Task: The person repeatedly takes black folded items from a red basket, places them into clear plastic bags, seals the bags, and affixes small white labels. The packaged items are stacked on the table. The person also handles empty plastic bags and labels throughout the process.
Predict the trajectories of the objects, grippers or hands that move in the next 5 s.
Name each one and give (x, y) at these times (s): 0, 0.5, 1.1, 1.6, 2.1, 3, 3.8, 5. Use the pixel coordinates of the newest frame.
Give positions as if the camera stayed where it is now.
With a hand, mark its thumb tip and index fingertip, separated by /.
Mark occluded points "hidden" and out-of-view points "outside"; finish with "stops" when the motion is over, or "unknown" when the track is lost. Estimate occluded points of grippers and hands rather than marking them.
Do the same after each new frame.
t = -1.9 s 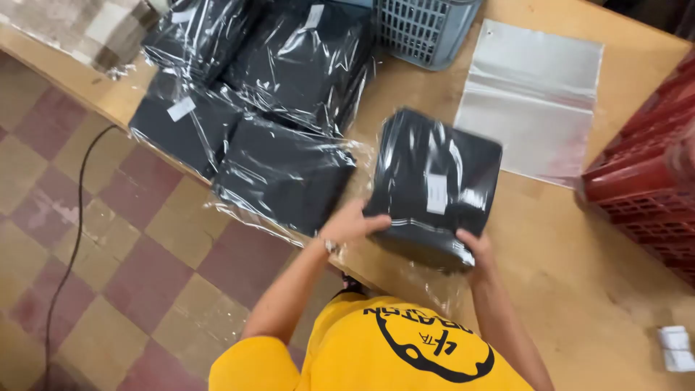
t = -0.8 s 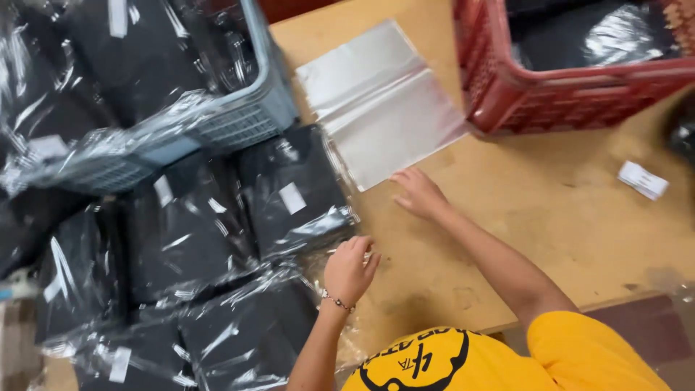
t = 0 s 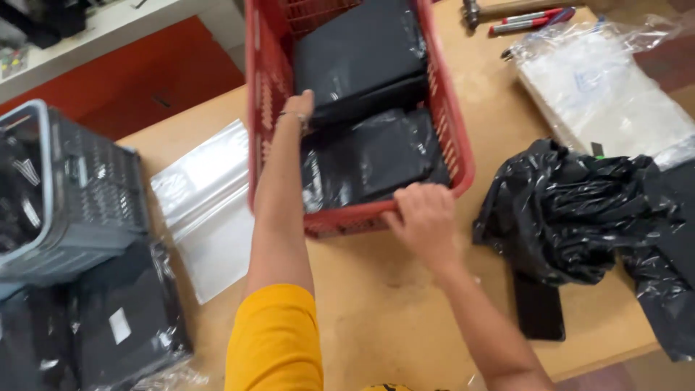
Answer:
red plastic basket: (353, 114) (357, 116) outside stops
stack of black folded bags: (361, 60) (357, 65) (313, 138) outside (341, 363) (323, 330) (330, 317) (329, 324)
left hand: (312, 92)/(306, 106) (309, 82)/(310, 91) (185, 24)/(184, 33) outside outside (299, 387)/(290, 382) (298, 364)/(295, 361) outside/(292, 387)
right hand: (384, 211)/(398, 194) (384, 209)/(395, 201) (336, 257)/(281, 242) (411, 333)/(360, 330) (358, 302)/(358, 276) (383, 357)/(393, 333) (381, 352)/(392, 346) (383, 344)/(394, 352)

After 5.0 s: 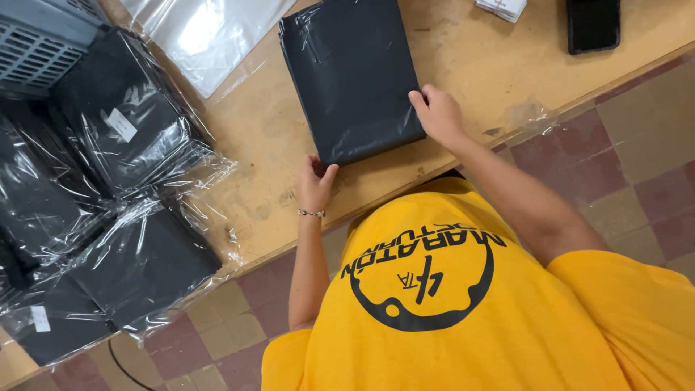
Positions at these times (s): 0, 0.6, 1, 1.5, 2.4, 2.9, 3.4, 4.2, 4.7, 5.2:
stack of black folded bags: (353, 78) (351, 79) (350, 79) (356, 77) (356, 87) (357, 90) (350, 94) (350, 94) (350, 94) (350, 81)
single black folded bag: hidden hidden hidden hidden outside outside outside (395, 52) (362, 58) (352, 77)
left hand: (335, 165)/(321, 161) (337, 172)/(320, 156) (326, 168)/(309, 157) (328, 154)/(321, 164) (353, 141)/(346, 137) (355, 149)/(358, 147) (352, 94)/(363, 97) (345, 72)/(330, 68) (327, 133)/(318, 132) (324, 160)/(316, 158)
right hand: (413, 91)/(423, 104) (391, 97)/(413, 99) (395, 78)/(414, 89) (406, 106)/(419, 101) outside outside outside (442, 83)/(453, 76) (413, 43)/(422, 29) (397, 55)/(404, 52)

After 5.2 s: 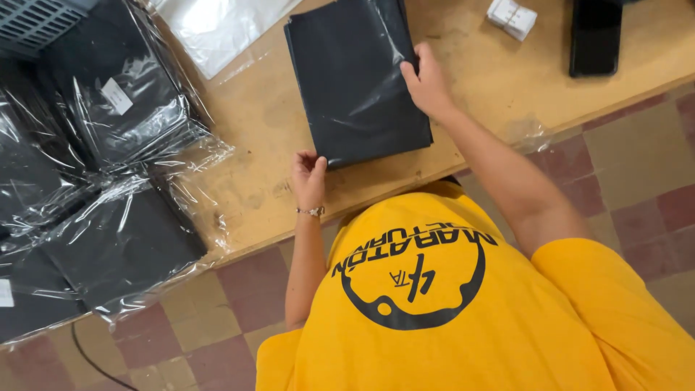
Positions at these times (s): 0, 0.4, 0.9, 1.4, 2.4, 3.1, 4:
stack of black folded bags: (358, 81) (360, 91) (364, 92) (362, 93) (361, 107) stops
left hand: (322, 158)/(313, 155) (380, 150)/(383, 139) (394, 149)/(393, 134) (393, 149)/(389, 136) (345, 205)/(333, 169) (258, 59)/(245, 40) (236, 2)/(243, 16)
right hand: (404, 62)/(412, 59) (399, 64)/(412, 61) (419, 110)/(424, 109) (419, 120)/(428, 123) (405, 140)/(408, 120) outside outside

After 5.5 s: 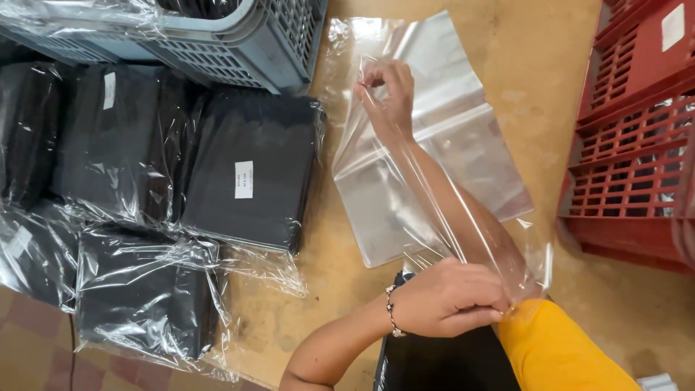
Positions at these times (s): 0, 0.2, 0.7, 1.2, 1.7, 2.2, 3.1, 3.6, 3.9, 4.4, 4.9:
clear plastic bag: (434, 174) (434, 174) (434, 186) (436, 182) (442, 286) (452, 326) (447, 318) (445, 317) (445, 318) (449, 311) (436, 314)
left hand: (499, 313)/(501, 313) (486, 307)/(487, 311) (416, 287)/(420, 288) (374, 289)/(386, 283) (428, 332)/(422, 326) (399, 378)/(398, 374) (408, 359)/(402, 355) (400, 364)/(400, 368) (403, 361)/(402, 363) (371, 345)/(376, 347) (350, 323)/(344, 324)
right hand: (356, 87)/(363, 83) (363, 84)/(368, 86) (361, 221)/(352, 172) (380, 156)/(386, 107) (455, 333)/(446, 308) outside outside (412, 369)/(421, 370) (411, 369)/(417, 364) (485, 361)/(494, 368) (548, 357)/(564, 375)

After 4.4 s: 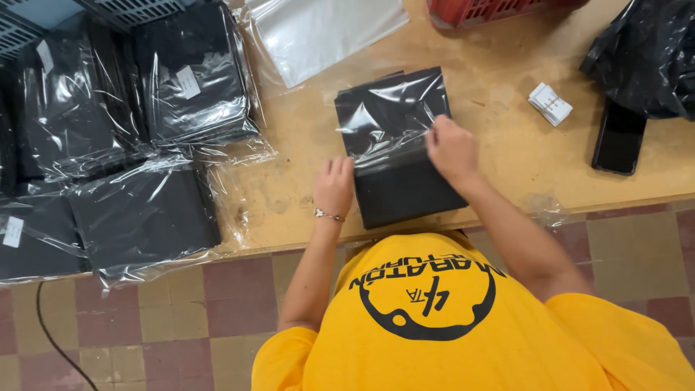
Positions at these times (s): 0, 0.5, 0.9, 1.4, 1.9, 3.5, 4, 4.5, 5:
stack of black folded bags: (401, 148) (401, 148) (401, 148) (402, 150) (409, 153) (400, 141) (403, 152) (404, 163) (419, 66)
clear plastic bag: (393, 117) (382, 118) (387, 13) (382, 41) (380, 54) (386, 81) (387, 87) (395, 129) (419, 68)
left hand: (347, 166)/(350, 165) (321, 149)/(317, 152) (295, 50)/(302, 61) (333, 110)/(331, 108) (355, 126)/(351, 129) (356, 106)/(351, 114) (338, 135)/(338, 135) (352, 207)/(352, 205) (306, 85)/(312, 118)
right hand: (430, 134)/(437, 134) (461, 94)/(474, 95) outside (439, 69)/(436, 70) (422, 89)/(426, 90) (447, 76)/(454, 74) (460, 103)/(465, 99) (466, 177)/(462, 164) (534, 28)/(547, 49)

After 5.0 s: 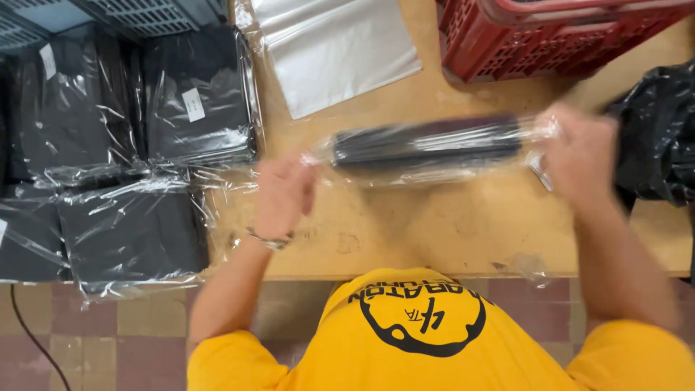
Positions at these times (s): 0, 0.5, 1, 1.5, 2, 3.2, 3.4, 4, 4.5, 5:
stack of black folded bags: (426, 147) (387, 127) (373, 157) stops
clear plastic bag: (426, 150) (389, 139) (374, 168) stops
bundle of small white labels: (540, 168) (540, 168) (535, 166) (448, 211) (437, 216) (436, 219) (435, 217) (434, 218) (438, 246) (435, 252)
left hand: (314, 157)/(315, 189) (295, 194)/(297, 223) (331, 247)/(329, 256) (446, 215)/(444, 206) (434, 217)/(428, 211) (431, 219)/(435, 211) (427, 215)/(430, 207) (416, 216)/(413, 210) (438, 241)/(448, 222) (444, 244)/(450, 238)
right hand: (541, 125)/(551, 148) (511, 130)/(504, 134) (529, 173)/(553, 163) (438, 214)/(455, 199) (432, 216)/(445, 204) (429, 219)/(443, 205) (427, 216)/(444, 201) (426, 232)/(452, 207) (441, 257)/(438, 216) (442, 258)/(432, 217)

